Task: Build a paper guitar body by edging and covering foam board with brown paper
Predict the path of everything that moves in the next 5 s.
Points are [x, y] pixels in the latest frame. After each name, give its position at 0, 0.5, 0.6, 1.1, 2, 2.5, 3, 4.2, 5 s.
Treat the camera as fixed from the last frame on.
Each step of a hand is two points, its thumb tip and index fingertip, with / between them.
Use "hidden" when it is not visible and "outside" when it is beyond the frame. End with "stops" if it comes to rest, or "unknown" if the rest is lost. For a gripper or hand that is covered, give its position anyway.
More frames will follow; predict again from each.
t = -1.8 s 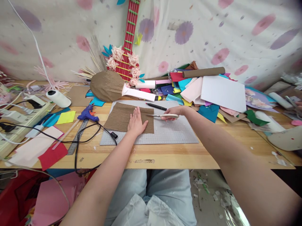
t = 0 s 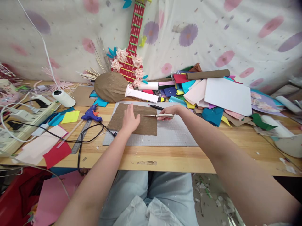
white-handled scissors: [159, 116] [160, 116] [159, 116] [155, 116] [151, 115] stops
left hand: [138, 115]/[133, 102] [134, 120]/[123, 113] [134, 121]/[123, 113] [134, 121]/[127, 112] [134, 121]/[126, 112] [134, 121]/[123, 112] [136, 122]/[123, 114] unknown
right hand: [157, 120]/[163, 121] [156, 119]/[161, 122] [155, 120]/[161, 122] [152, 120]/[157, 121] [146, 120]/[155, 121] [146, 120]/[155, 121] [146, 120]/[153, 122] [144, 119]/[149, 121] [145, 120]/[148, 122]

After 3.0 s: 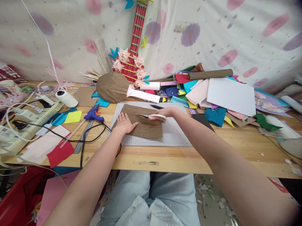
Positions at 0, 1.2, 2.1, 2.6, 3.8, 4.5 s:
brown paper sheet: [140, 122] hidden hidden [150, 125] [155, 124] [154, 124]
right hand: [148, 120]/[155, 122] [146, 120]/[150, 121] stops

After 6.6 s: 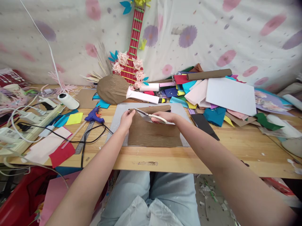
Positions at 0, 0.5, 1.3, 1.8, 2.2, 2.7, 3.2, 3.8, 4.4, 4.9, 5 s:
white-handled scissors: [153, 116] [152, 116] [149, 115] [150, 114] [154, 113] [156, 119] [154, 119] [154, 118] [153, 119] [162, 108] [168, 108]
brown paper sheet: [153, 130] [153, 128] [155, 128] [155, 128] [155, 129] [152, 126] [150, 126] [153, 127] [152, 126] [152, 123] [150, 121]
left hand: [135, 110]/[134, 113] [133, 111]/[131, 107] [137, 113]/[131, 106] [136, 112]/[130, 108] [137, 114]/[134, 113] [139, 114]/[135, 113] [139, 114]/[135, 114] [139, 115]/[135, 114] [140, 115]/[135, 113] [137, 111]/[133, 110] [134, 108]/[131, 106]
right hand: [150, 120]/[152, 124] [149, 119]/[145, 122] [147, 118]/[150, 122] [145, 118]/[152, 120] [149, 117]/[154, 119] [153, 127]/[157, 121] [150, 127]/[154, 120] [152, 125]/[156, 119] [150, 127]/[156, 120] [158, 114]/[163, 112] [164, 113]/[170, 111]

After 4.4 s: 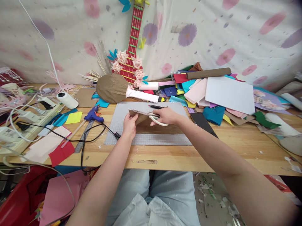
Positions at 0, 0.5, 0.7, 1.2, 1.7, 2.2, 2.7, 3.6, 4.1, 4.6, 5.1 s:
white-handled scissors: [153, 117] [162, 107] [167, 107] [171, 106] [169, 107] [162, 111] [166, 117] [163, 122] [167, 120] stops
brown paper sheet: [151, 125] [152, 122] [150, 120] [149, 116] [148, 110] [144, 108] [134, 106] [137, 108] stops
left hand: [140, 113]/[135, 112] [136, 110]/[132, 109] [134, 107]/[130, 105] [127, 102]/[122, 102] [154, 114]/[153, 117] [146, 115]/[142, 113] [138, 112]/[133, 112] [145, 113]/[142, 113] [150, 116]/[147, 114] stops
right hand: [150, 125]/[155, 119] [157, 113]/[162, 111] [164, 111]/[169, 110] [165, 114]/[166, 111] [159, 107]/[160, 108] [154, 114]/[159, 113] [161, 123]/[166, 125] [158, 121]/[162, 131] [162, 119]/[166, 130] [160, 120]/[165, 130] [162, 120]/[167, 129]

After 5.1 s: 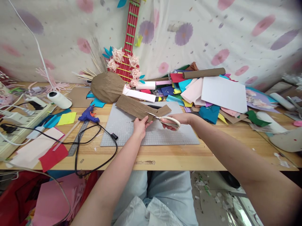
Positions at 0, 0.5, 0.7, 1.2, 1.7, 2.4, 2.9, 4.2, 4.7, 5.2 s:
white-handled scissors: [165, 120] [164, 120] [162, 119] [160, 118] [161, 118] [161, 119] [159, 117] [169, 120] [161, 118] [158, 116]
brown paper sheet: [135, 109] [135, 108] [135, 110] [135, 111] [135, 112] [135, 114] [136, 114] [138, 114] [142, 116] [141, 115]
left hand: [148, 116]/[145, 115] [149, 116]/[146, 115] [151, 117]/[149, 116] [149, 116]/[149, 115] [141, 116]/[140, 117] [141, 118]/[140, 116] [143, 118]/[143, 117] [136, 112]/[134, 113] [143, 114]/[139, 113] [140, 114]/[138, 113]
right hand: [159, 120]/[165, 128] [160, 120]/[165, 128] [158, 119]/[162, 127] [156, 118]/[160, 126] [157, 119]/[163, 125] [158, 117]/[162, 127] [156, 114]/[158, 128] [171, 117]/[168, 131] [162, 115]/[158, 127] [159, 116]/[151, 125]

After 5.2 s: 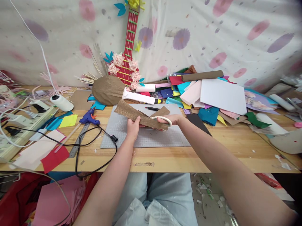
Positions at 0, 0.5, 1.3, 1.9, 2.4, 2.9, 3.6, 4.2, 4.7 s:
white-handled scissors: [157, 118] [157, 118] [156, 118] [156, 118] [154, 117] [155, 118] [151, 118] stops
brown paper sheet: [140, 117] [140, 117] [140, 117] [140, 118] [143, 121] [143, 123] [143, 125] [142, 127] [142, 130]
right hand: [157, 119]/[150, 127] [156, 120]/[149, 125] [156, 120]/[148, 124] [155, 120]/[152, 125] [153, 118]/[158, 125] [157, 119]/[157, 125] [153, 117]/[153, 126] [152, 115]/[149, 129] [151, 117]/[149, 127]

